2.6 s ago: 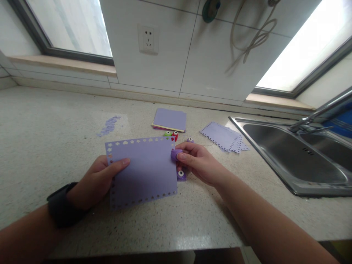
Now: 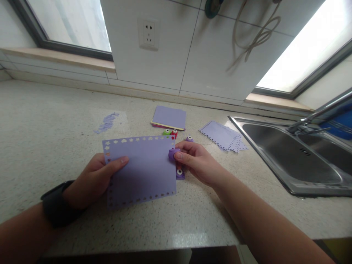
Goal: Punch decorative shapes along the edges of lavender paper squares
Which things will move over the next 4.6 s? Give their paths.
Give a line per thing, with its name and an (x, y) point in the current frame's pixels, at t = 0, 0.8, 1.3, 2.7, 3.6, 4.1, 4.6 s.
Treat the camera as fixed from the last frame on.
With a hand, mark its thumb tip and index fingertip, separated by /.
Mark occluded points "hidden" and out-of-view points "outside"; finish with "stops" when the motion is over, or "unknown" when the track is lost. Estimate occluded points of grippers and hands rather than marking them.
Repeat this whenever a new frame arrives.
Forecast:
left hand: (130, 156)/(136, 159) (130, 156)/(135, 159) (129, 156)/(133, 160) (128, 155)/(134, 159) (134, 162)/(134, 169) (133, 161)/(136, 164) (134, 163)/(134, 169)

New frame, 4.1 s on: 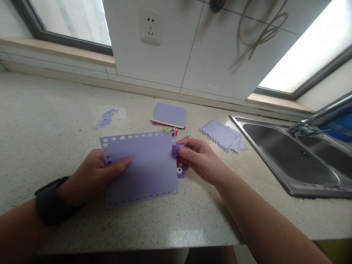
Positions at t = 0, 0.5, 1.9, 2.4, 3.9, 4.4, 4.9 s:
purple craft punch: (177, 150) (176, 151) (175, 153) (176, 154) (184, 151) (196, 135) (193, 140)
left hand: (132, 158)/(135, 161) (133, 160)/(133, 166) (134, 160)/(135, 163) (134, 160)/(137, 160) (134, 158)/(136, 162) (133, 154)/(138, 153) (135, 152)/(137, 149)
right hand: (177, 150)/(173, 149) (176, 152)/(173, 150) (173, 153)/(174, 151) (172, 155)/(175, 153) (180, 150)/(185, 152) (196, 131)/(194, 135) (189, 137)/(192, 144)

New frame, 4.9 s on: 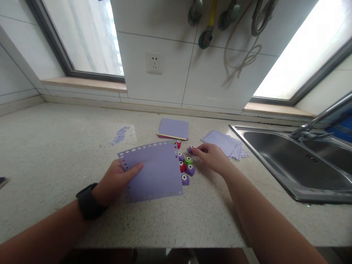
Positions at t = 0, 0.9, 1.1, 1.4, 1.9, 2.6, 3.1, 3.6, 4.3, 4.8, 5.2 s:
lavender paper square with punched edges: (152, 171) (152, 168) (152, 168) (152, 168) (153, 170) (157, 169) (158, 164) (158, 164) (158, 164) (158, 164) (155, 161)
purple craft punch: (194, 150) (192, 156) stops
left hand: (147, 163)/(147, 160) (146, 160)/(147, 158) (146, 159)/(147, 159) (146, 160)/(146, 159) (148, 162)/(148, 160) (150, 167)/(152, 165) (152, 172)/(155, 172) (154, 173)/(157, 171) (152, 172)/(157, 170) (153, 173)/(156, 171) (152, 170)/(154, 169)
right hand: (191, 148)/(194, 154) (189, 151)/(193, 157) (192, 147)/(192, 152) (187, 153)/(186, 157) (180, 164)/(181, 167) (183, 160)/(183, 163) (182, 157)/(184, 159) (182, 157)/(183, 160) (183, 156)/(184, 162) (184, 157)/(184, 163) (189, 149)/(188, 153)

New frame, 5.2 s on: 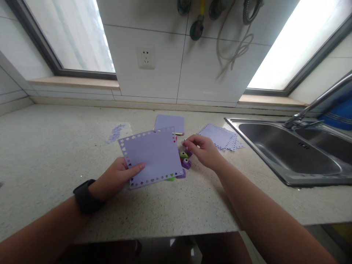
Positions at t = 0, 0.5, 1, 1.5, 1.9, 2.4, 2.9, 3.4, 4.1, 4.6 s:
lavender paper square with punched edges: (151, 156) (125, 132) (126, 132) (135, 138) (148, 151) (157, 165) (151, 168) (147, 171) stops
red craft punch: (174, 139) (174, 139) (175, 140) (180, 143) (187, 133) (200, 136) (206, 140) (205, 145) (196, 147) (189, 150)
left hand: (148, 165)/(150, 164) (134, 147)/(132, 145) (133, 147)/(132, 142) (138, 149)/(139, 144) (146, 156)/(147, 157) (147, 163)/(151, 168) (144, 168)/(150, 163) (139, 175)/(146, 163) (142, 173)/(148, 163) (142, 171)/(149, 163)
right hand: (185, 142)/(184, 147) (192, 138)/(188, 133) (180, 141)/(173, 138) (180, 145)/(177, 144) (187, 129)/(188, 135) (192, 152)/(199, 132) (195, 161)/(206, 137) (193, 170)/(206, 141) (191, 169)/(197, 142) (186, 167)/(187, 145)

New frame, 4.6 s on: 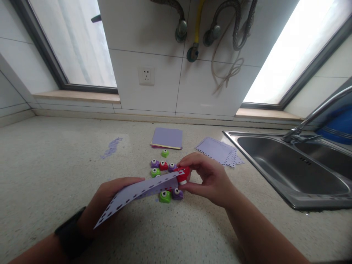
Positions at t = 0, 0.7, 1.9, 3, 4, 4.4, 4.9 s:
lavender paper square with punched edges: (142, 190) (148, 181) (145, 176) stops
red craft punch: (183, 175) (178, 171) (176, 168) (175, 168) (174, 170) (174, 169) (177, 168)
left hand: (135, 192)/(143, 182) (135, 184)/(139, 190) stops
right hand: (181, 190)/(182, 166) (176, 183)/(174, 166) (175, 167)/(174, 165) (175, 167)/(174, 165) (173, 169)/(172, 167) (173, 168)/(172, 166) (177, 166)/(175, 165)

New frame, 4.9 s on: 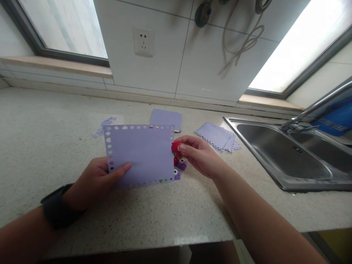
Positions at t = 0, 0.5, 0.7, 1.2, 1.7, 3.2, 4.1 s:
right hand: (177, 146)/(175, 146) (176, 147)/(173, 146) (176, 147)/(174, 147) (176, 147)/(174, 146) (174, 149)/(173, 147) (173, 156)/(173, 153) (173, 158)/(173, 152)

